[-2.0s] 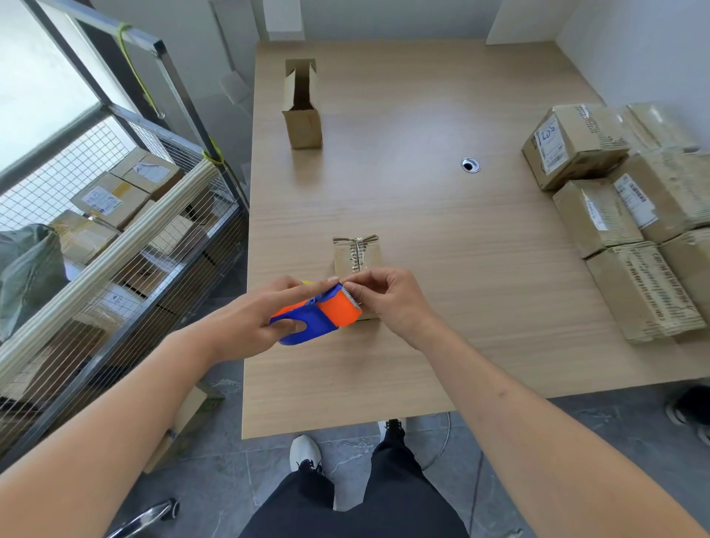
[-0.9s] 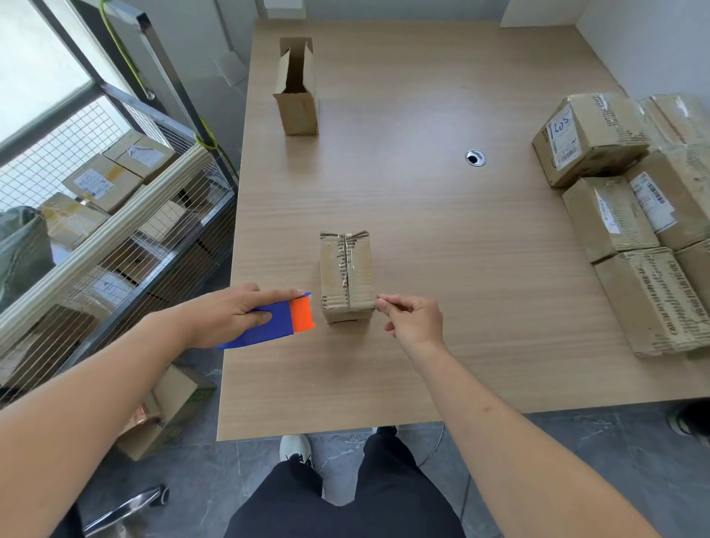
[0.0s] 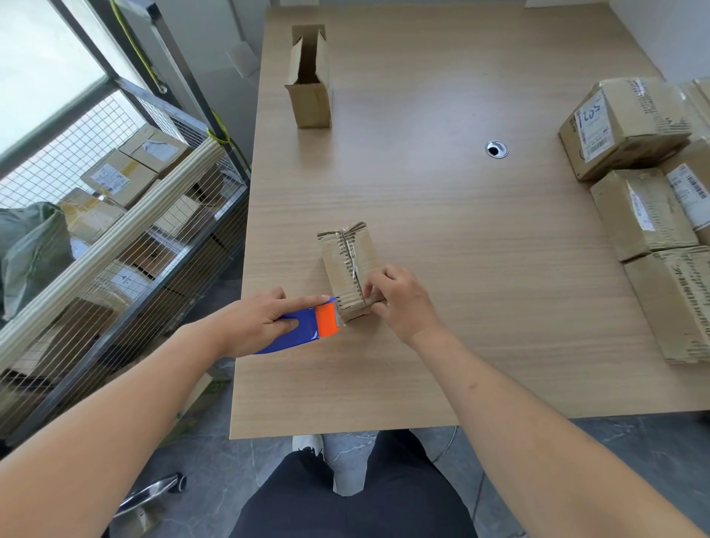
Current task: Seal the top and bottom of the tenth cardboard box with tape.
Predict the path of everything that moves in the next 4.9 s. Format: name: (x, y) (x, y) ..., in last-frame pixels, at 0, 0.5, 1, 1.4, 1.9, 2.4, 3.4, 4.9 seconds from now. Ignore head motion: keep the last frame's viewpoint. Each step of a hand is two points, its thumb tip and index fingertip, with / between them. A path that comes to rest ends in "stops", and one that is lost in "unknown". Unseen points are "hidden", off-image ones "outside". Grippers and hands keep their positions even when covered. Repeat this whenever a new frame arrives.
blue and orange tape dispenser: (300, 327) (299, 334) (286, 336) (274, 344) (273, 304) (267, 284) (280, 296) (279, 313)
small worn cardboard box with taped seam: (351, 270) (348, 266) (347, 266) (351, 263) (349, 262) (364, 270) (345, 256) (345, 256)
left hand: (297, 312)/(327, 287) (292, 324)/(319, 295) (278, 327)/(304, 299) (275, 327)/(296, 302) (269, 297)/(284, 262) (261, 279)/(272, 243) (261, 317)/(292, 260) (272, 306)/(307, 277)
right hand: (379, 310)/(369, 295) (341, 306)/(339, 270) (338, 307)/(338, 271) (336, 309)/(336, 270) (344, 313)/(341, 276) (390, 303)/(359, 289) (322, 273)/(313, 270) (381, 288)/(378, 291)

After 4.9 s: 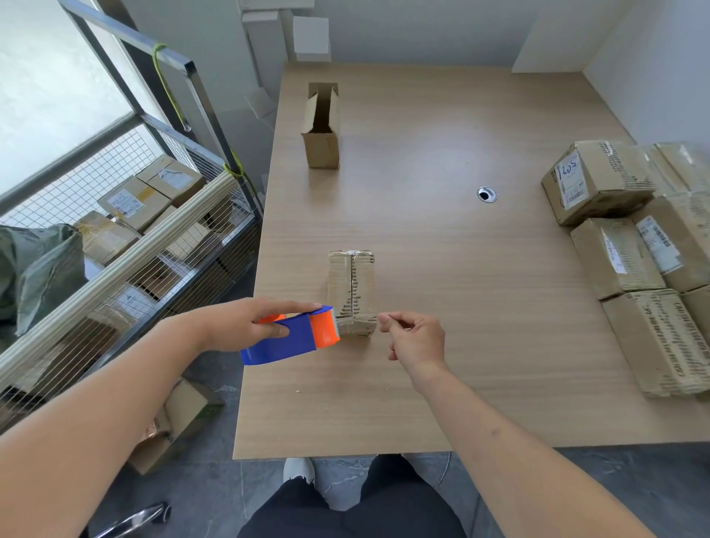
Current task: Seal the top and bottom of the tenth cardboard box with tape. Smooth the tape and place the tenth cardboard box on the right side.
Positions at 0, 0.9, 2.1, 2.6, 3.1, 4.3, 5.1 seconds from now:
blue and orange tape dispenser: (293, 337) (276, 333) (306, 340) (298, 355) (307, 361) (286, 337) (286, 337)
left hand: (287, 331)/(320, 306) (274, 318)/(306, 302) (299, 326)/(325, 303) (284, 342)/(309, 316) (309, 336)/(322, 311) (336, 332)/(339, 320) (352, 336)/(363, 332)
right hand: (383, 317)/(381, 320) (379, 318)/(379, 318) (346, 317)/(354, 283) (344, 317)/(343, 284) (342, 317)/(342, 282) (350, 352)/(345, 289) (354, 340)/(366, 296)

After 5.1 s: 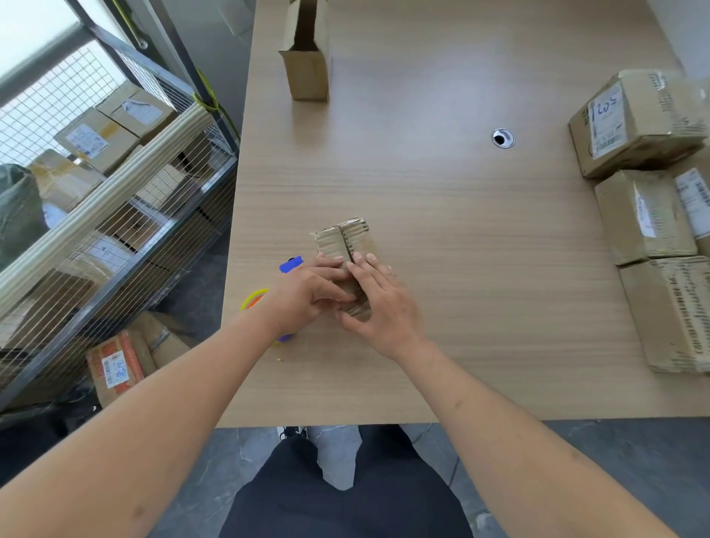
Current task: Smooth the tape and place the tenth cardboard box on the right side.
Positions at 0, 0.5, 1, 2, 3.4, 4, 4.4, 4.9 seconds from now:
small worn cardboard box with taped seam: (347, 263) (347, 266) (352, 269) (363, 272) (382, 283) (378, 271) (381, 269) (386, 266)
left hand: (337, 304)/(350, 300) (335, 310)/(352, 299) (351, 323)/(348, 310) (371, 319)/(382, 290) (364, 311)/(361, 265) (375, 318)/(356, 267) (380, 319)/(365, 265) (388, 319)/(381, 286)
right hand: (339, 309)/(355, 260) (353, 315)/(353, 261) (369, 318)/(360, 266) (398, 314)/(396, 289) (429, 279)/(405, 234) (388, 313)/(384, 277) (386, 320)/(383, 285) (413, 306)/(416, 293)

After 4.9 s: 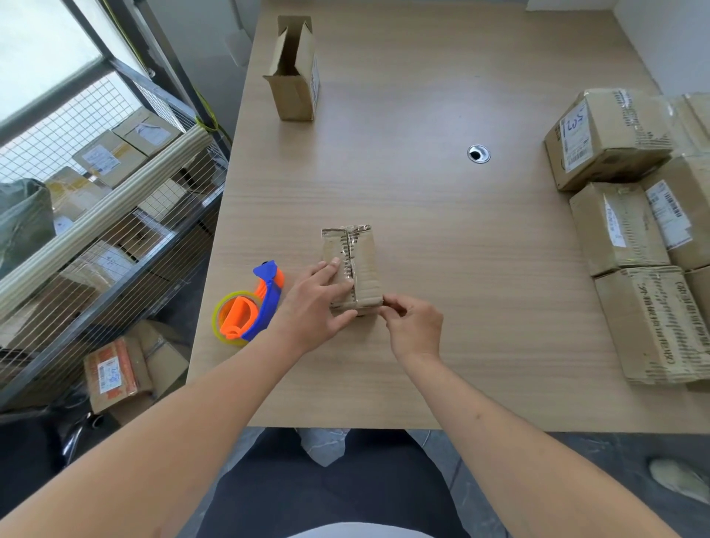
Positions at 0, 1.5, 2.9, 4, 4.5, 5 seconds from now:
small worn cardboard box with taped seam: (352, 270) (347, 270) (332, 218) (548, 173) (649, 187) (596, 148)
left hand: (351, 321)/(347, 289) (322, 313)/(341, 284) (272, 219)/(277, 172) (510, 127)/(516, 52) (647, 156)/(647, 92) (575, 121)/(568, 84)
right hand: (377, 309)/(381, 296) (333, 324)/(367, 266) (290, 239)/(336, 185) (533, 184)/(613, 103) (661, 195)/outside (602, 137)/(649, 96)

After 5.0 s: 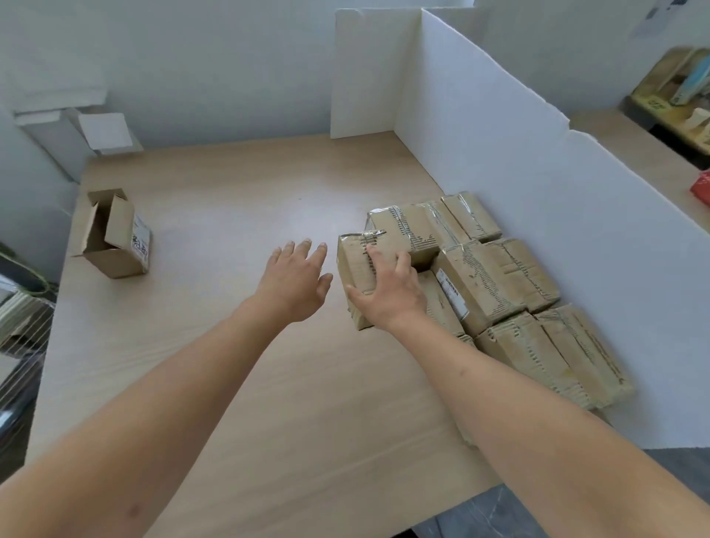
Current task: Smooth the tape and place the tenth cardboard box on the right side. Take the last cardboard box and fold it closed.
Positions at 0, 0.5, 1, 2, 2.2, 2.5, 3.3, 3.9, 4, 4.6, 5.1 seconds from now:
small worn cardboard box with taped seam: (363, 276) (353, 252) (353, 254) stops
small plain brown cardboard box: (114, 235) (114, 235) (114, 235) (114, 235) (114, 235) (114, 235) (114, 226) (106, 276) (108, 292) (162, 382) (193, 466)
left hand: (328, 273)/(319, 242) (327, 264)/(317, 246) (325, 276)/(317, 261) (225, 275)/(210, 253) (165, 282)/(153, 259) (89, 286)/(82, 262) (67, 271)/(62, 257) (71, 313)/(74, 275) (74, 330)/(82, 289) (120, 444)/(142, 395) outside/(152, 514)
right hand: (347, 284)/(373, 245) (342, 262)/(357, 233) (338, 261)/(356, 241) (247, 259)/(250, 242) (185, 269)/(195, 253) (105, 285)/(123, 272) (85, 246)/(115, 235) (104, 299)/(123, 278) (106, 316)/(127, 294) (156, 422)/(183, 386) outside/(221, 462)

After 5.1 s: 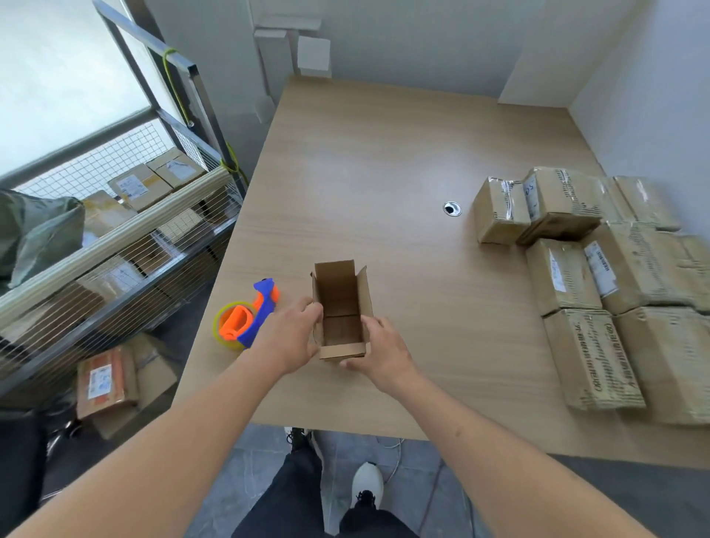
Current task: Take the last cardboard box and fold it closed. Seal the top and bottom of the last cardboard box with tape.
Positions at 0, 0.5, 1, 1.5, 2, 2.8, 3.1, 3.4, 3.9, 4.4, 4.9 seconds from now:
blue and orange tape dispenser: (246, 317) (246, 317) (246, 317) (246, 317) (246, 317) (258, 305) (278, 313) (288, 317) (295, 318) stops
small plain brown cardboard box: (341, 311) (348, 316) (336, 320) (323, 321) (312, 319) (306, 321) (310, 329) (315, 330) stops
left hand: (316, 348)/(315, 324) (306, 347)/(317, 333) (316, 325)/(324, 265) (304, 335)/(305, 324) (298, 324)/(293, 299) (250, 329)/(252, 275) (247, 329)/(288, 293) (250, 326)/(303, 299) (294, 333)/(313, 303) (291, 326)/(309, 300) (293, 326)/(314, 300)
right hand: (340, 361)/(364, 315) (364, 335)/(373, 321) (365, 334)/(358, 294) (351, 326)/(341, 306) (328, 324)/(325, 308) (326, 328)/(321, 311) (326, 331)/(324, 310) (344, 321)/(333, 301) (329, 318)/(320, 313) (349, 319)/(344, 320) (375, 322)/(372, 326)

